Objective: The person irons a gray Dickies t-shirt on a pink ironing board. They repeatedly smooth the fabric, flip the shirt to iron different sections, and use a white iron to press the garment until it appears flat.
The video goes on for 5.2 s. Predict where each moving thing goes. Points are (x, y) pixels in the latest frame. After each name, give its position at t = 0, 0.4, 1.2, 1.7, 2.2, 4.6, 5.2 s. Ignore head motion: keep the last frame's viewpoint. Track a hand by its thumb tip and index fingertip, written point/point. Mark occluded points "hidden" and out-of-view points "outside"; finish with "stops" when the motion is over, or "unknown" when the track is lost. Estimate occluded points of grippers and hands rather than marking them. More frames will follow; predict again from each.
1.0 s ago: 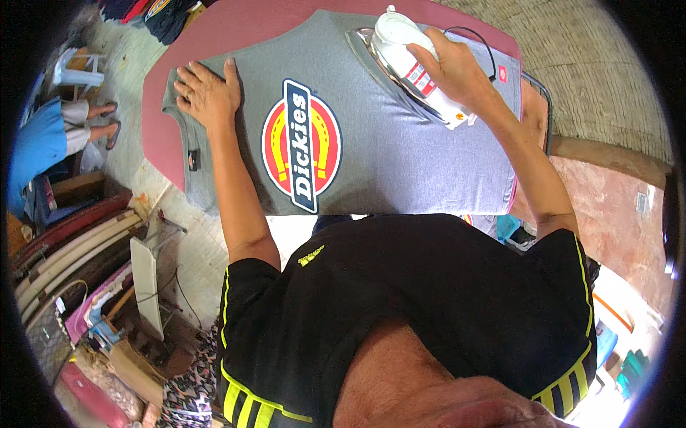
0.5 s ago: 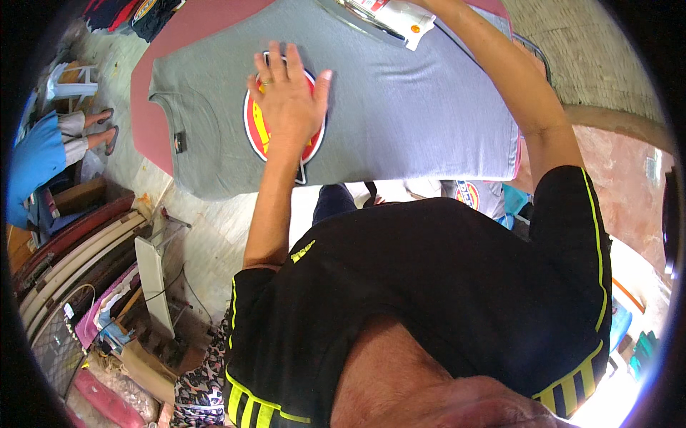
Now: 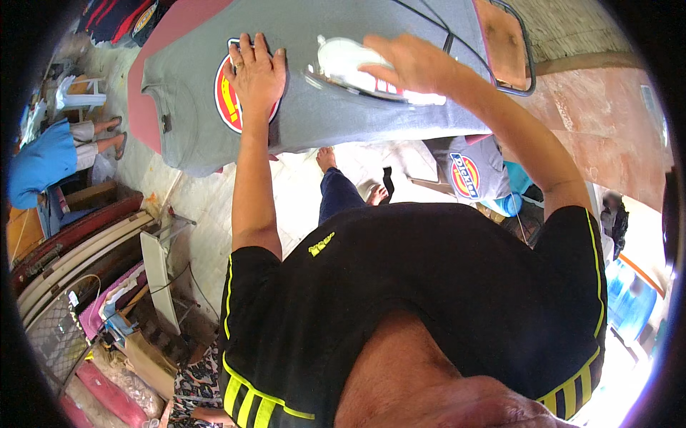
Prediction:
white clothes iron: (373, 73) (409, 19) (464, 72) (541, 62) (514, 44) (521, 53) (521, 53)
gray sleeveless Dickies shirt: (305, 80) (305, 80) (305, 80) (305, 80) (305, 80) outside (357, 87)
left hand: (281, 51)/(257, 34) (293, 57)/(257, 38) (394, 15)/outside (487, 143)/(501, 132) (388, 165)/(389, 164) unknown
right hand: (363, 69)/(372, 53) (398, 4)/outside (472, 54)/(477, 50) (555, 38)/(549, 50) (526, 25)/(521, 31) unknown

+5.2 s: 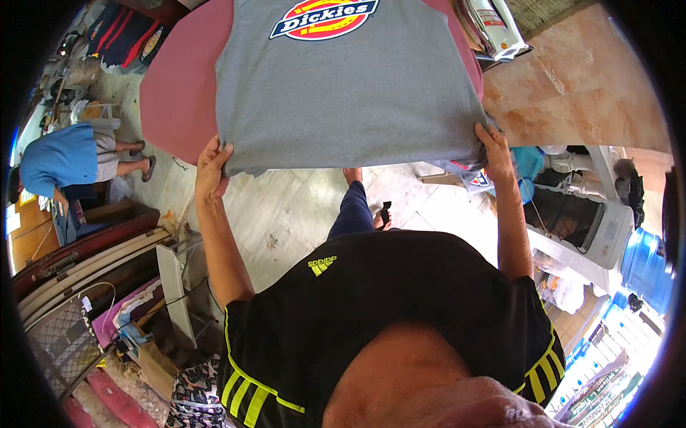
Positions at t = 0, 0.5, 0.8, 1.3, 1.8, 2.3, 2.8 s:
gray sleeveless Dickies shirt: (345, 80) (342, 88) (343, 73) (342, 85) (337, 100) (342, 97) (360, 82)
left hand: (231, 145)/(232, 128) (224, 128)/(220, 126) (222, 102)/(216, 99) (222, 101)/(218, 96) outside (228, 9)/(222, 6) (228, 107)/(222, 114)
right hand: (477, 124)/(467, 124) (481, 106)/(484, 95) (458, 44)/(461, 35) (454, 47)/(457, 37) outside outside (251, 30)/(244, 25)

